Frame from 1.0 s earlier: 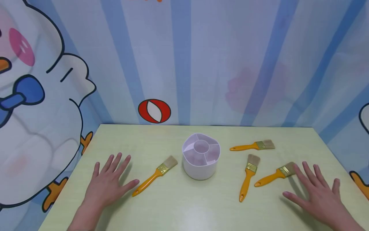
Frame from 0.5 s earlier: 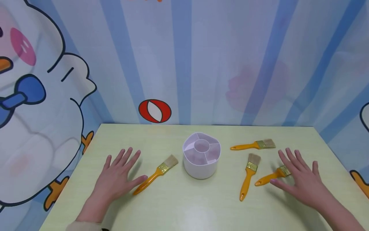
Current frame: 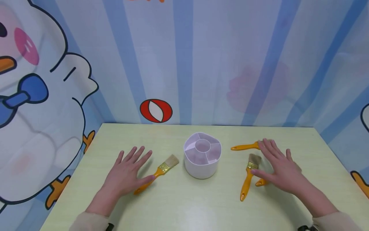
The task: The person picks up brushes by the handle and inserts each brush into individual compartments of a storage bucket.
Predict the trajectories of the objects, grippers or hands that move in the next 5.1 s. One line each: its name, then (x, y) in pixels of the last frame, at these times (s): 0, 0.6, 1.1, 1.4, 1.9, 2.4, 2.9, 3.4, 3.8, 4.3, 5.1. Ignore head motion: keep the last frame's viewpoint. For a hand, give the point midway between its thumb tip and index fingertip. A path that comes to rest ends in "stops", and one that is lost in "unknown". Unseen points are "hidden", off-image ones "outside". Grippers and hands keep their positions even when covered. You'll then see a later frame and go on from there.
orange-handled paintbrush: (158, 173) (158, 173) (158, 173) (158, 172) (160, 173) (162, 175) (163, 177) (164, 179) (164, 179) (162, 174) (164, 152)
left hand: (155, 160) (160, 166) (158, 169) (159, 169) (160, 169) (162, 170) (164, 172) (164, 173) (165, 172) (162, 169) (164, 149)
right hand: (249, 152) (229, 150) (221, 148) (216, 146) (213, 148) stops

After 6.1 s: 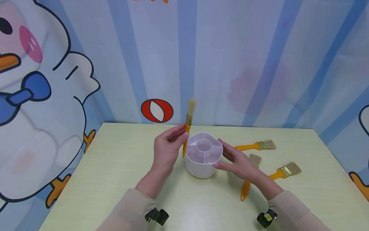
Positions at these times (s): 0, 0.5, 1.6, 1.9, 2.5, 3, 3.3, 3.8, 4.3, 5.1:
orange-handled paintbrush: (188, 128) (192, 129) (194, 143) (193, 143) (196, 143) (195, 145) (194, 147) (191, 146) stops
left hand: (186, 127) (190, 128) (193, 141) (192, 142) (196, 144) (195, 145) (193, 145) (186, 147) (187, 154) (191, 153)

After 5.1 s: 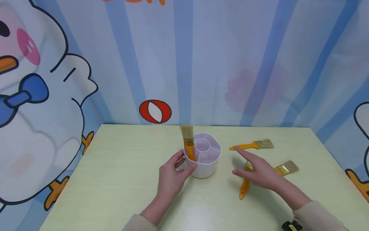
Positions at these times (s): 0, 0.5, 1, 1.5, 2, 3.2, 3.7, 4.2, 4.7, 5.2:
orange-handled paintbrush: (253, 146) (253, 146) (253, 146) (249, 146) (238, 149) (233, 153) (230, 153) (229, 152) stops
right hand: (230, 155) (240, 155) (242, 149) (239, 148) (231, 148) (225, 152) (223, 153) (223, 150) stops

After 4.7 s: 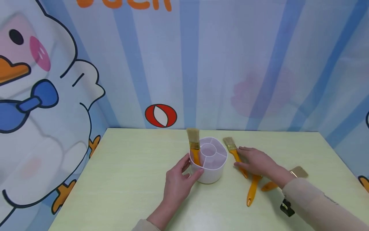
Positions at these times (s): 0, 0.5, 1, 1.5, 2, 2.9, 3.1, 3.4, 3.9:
orange-handled paintbrush: (236, 155) (235, 154) (234, 155) (230, 152) (230, 152) (228, 127) (223, 122) (218, 119) (207, 130)
right hand: (230, 155) (231, 152) (227, 153) (225, 151) (225, 150) (225, 127) (221, 123) (214, 121) (205, 131)

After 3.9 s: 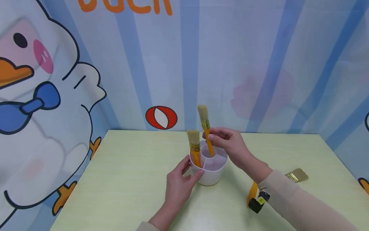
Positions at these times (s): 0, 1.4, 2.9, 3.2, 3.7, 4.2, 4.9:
orange-handled paintbrush: (207, 132) (202, 141) (201, 148) (205, 150) stops
right hand: (205, 133) (202, 144) (200, 148) (204, 147) (220, 145) (239, 155) (248, 175)

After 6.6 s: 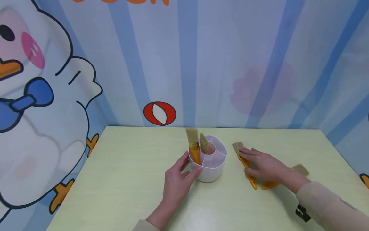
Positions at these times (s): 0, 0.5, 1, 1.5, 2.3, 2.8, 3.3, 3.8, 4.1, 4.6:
orange-handled paintbrush: (244, 162) (245, 162) (247, 161) (244, 162) (241, 160) (241, 160) (244, 150) (239, 135) (233, 132) (222, 135)
right hand: (237, 157) (236, 158) (242, 157) (239, 157) (235, 157) (236, 155) (240, 148) (234, 133) (227, 129) (218, 133)

